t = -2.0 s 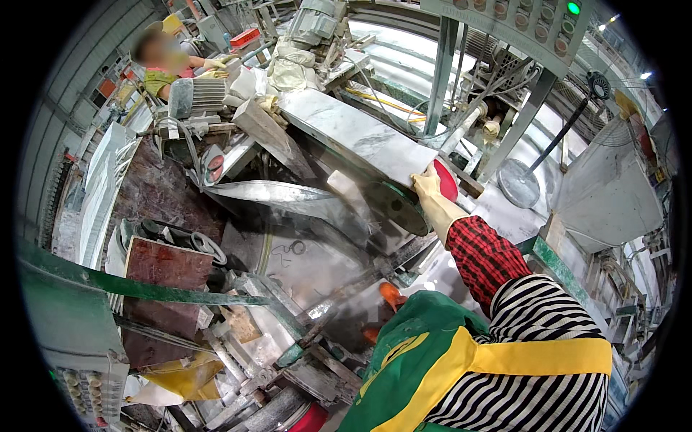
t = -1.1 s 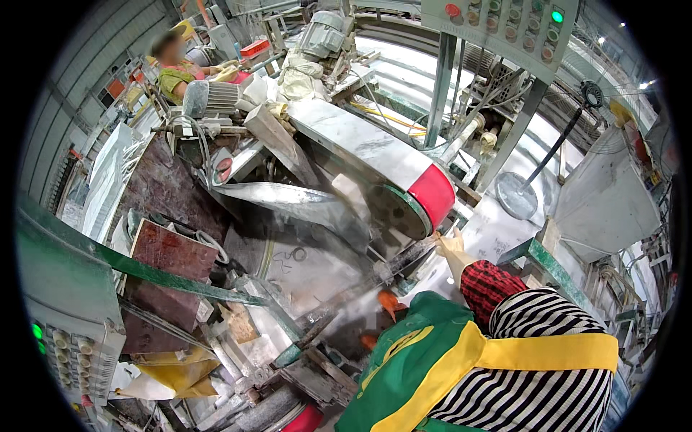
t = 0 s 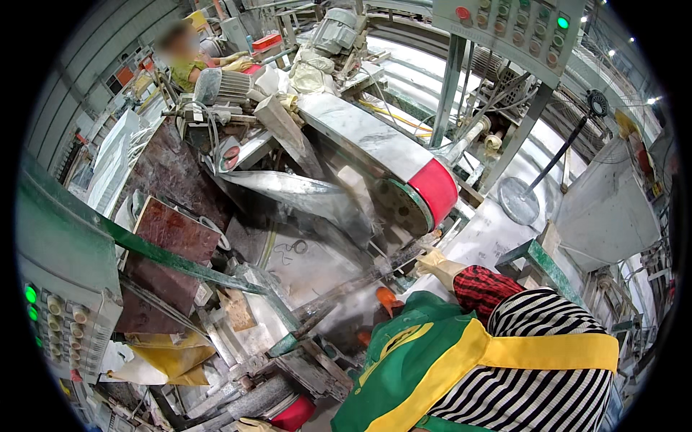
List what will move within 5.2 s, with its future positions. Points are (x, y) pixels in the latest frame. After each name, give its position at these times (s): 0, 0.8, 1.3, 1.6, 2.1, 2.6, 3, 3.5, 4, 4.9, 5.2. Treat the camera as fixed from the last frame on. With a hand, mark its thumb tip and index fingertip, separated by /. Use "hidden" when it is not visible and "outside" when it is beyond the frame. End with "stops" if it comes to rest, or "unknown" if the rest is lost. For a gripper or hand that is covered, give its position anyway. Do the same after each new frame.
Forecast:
left hand: (241, 418)/(241, 423) (245, 418)/(245, 423) (247, 419)/(247, 425) (249, 418)/(248, 424) (252, 413)/(250, 421) (256, 412)/(252, 419) (259, 411)/(251, 418) (249, 426)/(235, 430) (268, 406)/(252, 406) (290, 351)/(271, 337) (263, 392)/(245, 385)
right hand: (415, 261)/(411, 246) (409, 265)/(407, 251) (405, 268)/(402, 253) (405, 268)/(402, 254) (408, 268)/(405, 254) (408, 269)/(404, 253) (407, 269)/(404, 254) (408, 266)/(405, 253) (365, 286)/(357, 276) (415, 179)/(429, 169) (410, 176)/(426, 165)

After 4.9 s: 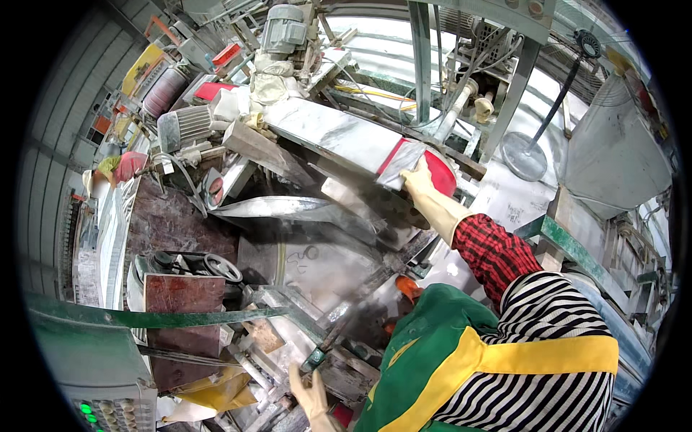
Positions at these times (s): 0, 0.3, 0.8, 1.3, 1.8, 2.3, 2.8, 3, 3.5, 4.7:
small white marble tile: hidden hidden hidden hidden hidden hidden (363, 245) (400, 187) (406, 166) (397, 163)
left hand: (316, 373)/(296, 364) (301, 412)/(284, 409) (289, 431)/outside outside outside (306, 406)/(289, 408) (391, 294)/(377, 271) (376, 312)/(367, 293) (299, 408)/(293, 401) outside
right hand: (403, 172)/(417, 155) (398, 168)/(414, 150) (411, 182)/(413, 162) (453, 246)/(442, 240) (433, 256)/(424, 242) (368, 304)/(357, 300) (371, 253)/(367, 229) (403, 197)/(416, 174) (406, 175)/(416, 159) (411, 173)/(414, 159)

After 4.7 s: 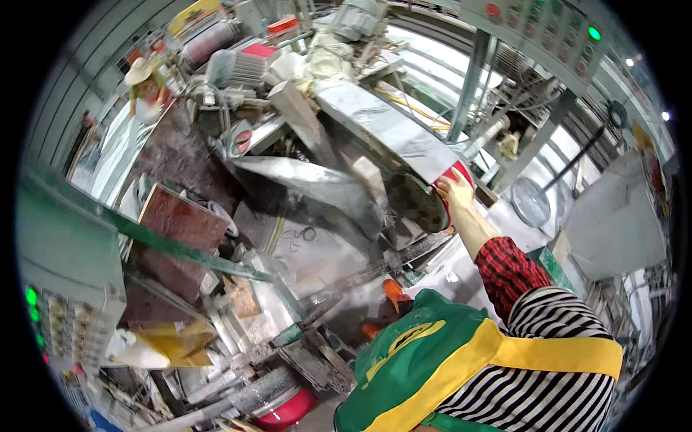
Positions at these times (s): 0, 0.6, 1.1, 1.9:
left hand: (231, 417)/(218, 420) (244, 405)/(236, 408) (246, 402)/(237, 406) (248, 393)/(234, 390)
right hand: (446, 177)/(451, 168) (455, 225)/(455, 217) (419, 232)/(416, 225) (407, 233)/(408, 223)

